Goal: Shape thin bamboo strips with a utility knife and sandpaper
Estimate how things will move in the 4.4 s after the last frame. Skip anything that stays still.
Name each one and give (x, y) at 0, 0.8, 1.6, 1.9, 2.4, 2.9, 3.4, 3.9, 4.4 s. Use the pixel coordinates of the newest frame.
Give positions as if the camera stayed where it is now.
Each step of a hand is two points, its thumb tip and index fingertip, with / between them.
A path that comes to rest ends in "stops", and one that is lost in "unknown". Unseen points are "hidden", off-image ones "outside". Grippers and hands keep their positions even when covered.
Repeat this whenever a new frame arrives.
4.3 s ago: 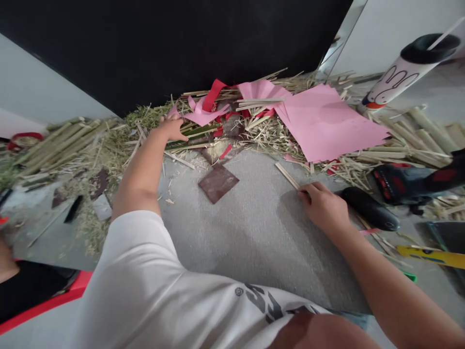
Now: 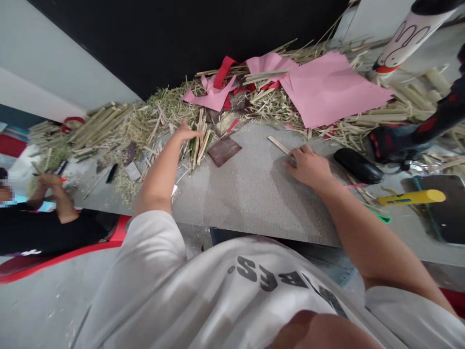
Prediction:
narrow split bamboo piece: hidden hidden (258, 152) (271, 166) (269, 171) (266, 174) (262, 178) (253, 170) (230, 161)
left hand: (207, 138)/(188, 119) (203, 145)/(194, 135) (245, 167)/(245, 168) (254, 178)/(254, 174) (257, 186)/(262, 177) (261, 188)/(265, 182) (262, 184)/(256, 191) (253, 171)/(250, 182) (229, 157)/(233, 163)
right hand: (284, 163)/(290, 157) (284, 164)/(289, 157) (267, 166)/(264, 168) (271, 163)/(269, 169) (271, 165)/(270, 165) (267, 167)/(267, 168) (261, 174)/(267, 181) (266, 170)/(270, 185) (273, 162)/(270, 179)

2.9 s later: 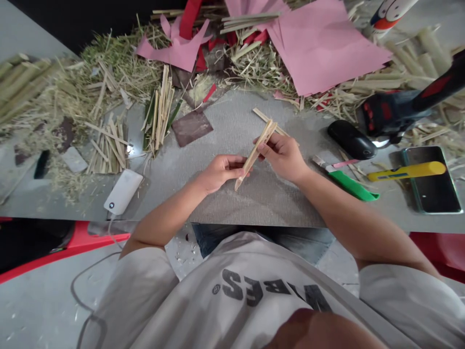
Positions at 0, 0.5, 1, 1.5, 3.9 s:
narrow split bamboo piece: (255, 155) (250, 160) (239, 150) (209, 141) (213, 142)
thin bamboo sliver: hidden hidden (256, 158) (261, 147) hidden
left hand: (249, 172)/(252, 165) (250, 167)/(242, 177) (238, 152)/(235, 166) (207, 134)/(213, 142) (213, 135)/(213, 137)
right hand: (257, 145)/(255, 148) (249, 155)/(256, 164) (255, 150)/(260, 168) (265, 138)/(260, 161) unknown

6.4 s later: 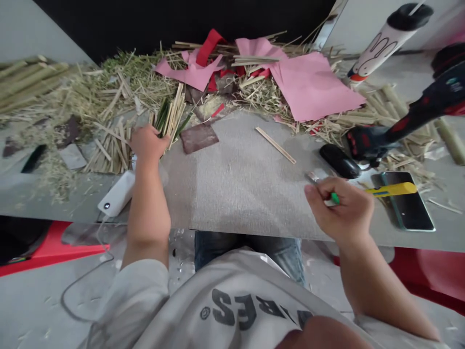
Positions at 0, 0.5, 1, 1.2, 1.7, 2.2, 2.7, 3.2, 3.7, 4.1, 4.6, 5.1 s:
flat pale bamboo strip: (275, 145) (275, 145) (275, 145) (275, 145) (267, 144) (256, 143) (256, 143) (256, 149) (279, 140) (243, 148) hidden hidden
wide bamboo piece with green skin: hidden (163, 123) (143, 97) (172, 102) (190, 105) (195, 109) (200, 112) (225, 139) (251, 163) stops
left hand: (169, 137)/(159, 137) (164, 135)/(154, 143) (130, 120)/(134, 120) (151, 119)/(155, 118) (168, 116)/(171, 120) (172, 117)/(176, 125) (177, 119)/(179, 127) (209, 137)/(209, 140) (227, 163)/(233, 158) (247, 163)/(238, 171) unknown
right hand: (304, 190)/(322, 204) (327, 206)/(331, 201) (308, 188)/(314, 179) (289, 168)/(292, 163) (278, 155)/(277, 155) (269, 161)/(271, 165) (267, 164)/(271, 169) (264, 165)/(267, 172) (269, 155)/(274, 168) (245, 181)/(249, 189) (256, 177)/(257, 182) (261, 167)/(259, 154)

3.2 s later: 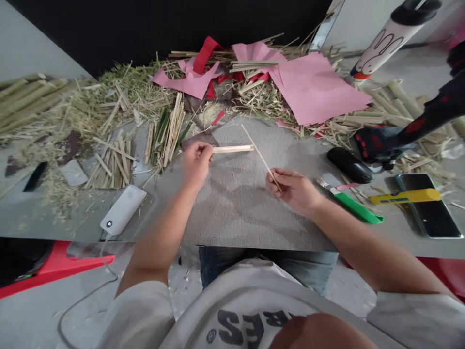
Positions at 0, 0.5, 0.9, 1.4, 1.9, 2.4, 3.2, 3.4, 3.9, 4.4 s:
flat pale bamboo strip: (262, 158) (286, 148) (248, 159) hidden hidden hidden hidden hidden hidden hidden
wide bamboo piece with green skin: (228, 149) (257, 172) (257, 172) (257, 172) (257, 172) (261, 166) (253, 197) (248, 195) (263, 184) (265, 181)
left hand: (211, 147)/(211, 150) (231, 173)/(237, 167) (253, 174)/(243, 182) unknown
right hand: (271, 175)/(274, 182) (276, 164)/(282, 177) (252, 193)/(256, 200) (263, 188)/(264, 192) (267, 175)/(263, 161) (271, 176)/(268, 179) (277, 173)/(274, 174) (275, 172)/(273, 174) (262, 180)/(266, 189) (263, 182)/(266, 190)

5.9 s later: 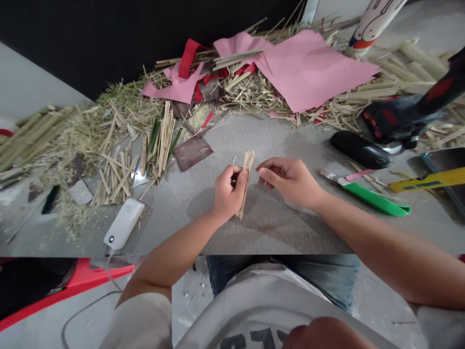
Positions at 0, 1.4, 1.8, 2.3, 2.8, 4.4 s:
wide bamboo piece with green skin: (245, 184) (229, 186) (231, 189) (234, 188) (231, 183) hidden
green utility knife: (368, 196) (250, 183) (249, 171) (251, 169) (247, 167) (237, 184)
left hand: (247, 171)/(244, 181) (235, 180)/(229, 181) (234, 181)/(232, 184) (233, 177)/(233, 180) (237, 178)/(229, 183) unknown
right hand: (257, 171)/(257, 175) (225, 180)/(236, 177) (223, 175)/(238, 178) (229, 166)/(245, 172) (230, 167)/(243, 175) (237, 193)/(240, 196)

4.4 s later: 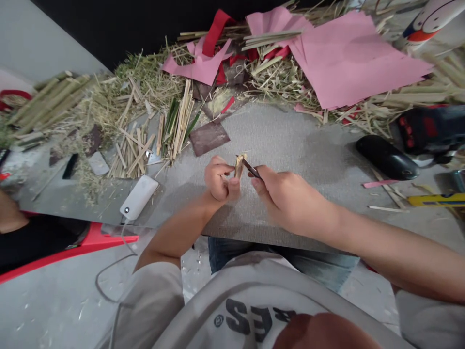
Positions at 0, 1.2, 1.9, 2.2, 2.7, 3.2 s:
wide bamboo piece with green skin: hidden (228, 173) (230, 174) (231, 160) (247, 153) (242, 164)
green utility knife: (257, 175) (242, 185) (245, 189) (255, 162) (284, 147) (281, 144)
right hand: (255, 183)/(255, 187) (249, 195)/(249, 195) (258, 199)/(250, 195) (261, 172)/(260, 168) (269, 146)/(271, 144) (265, 145)/(268, 144)

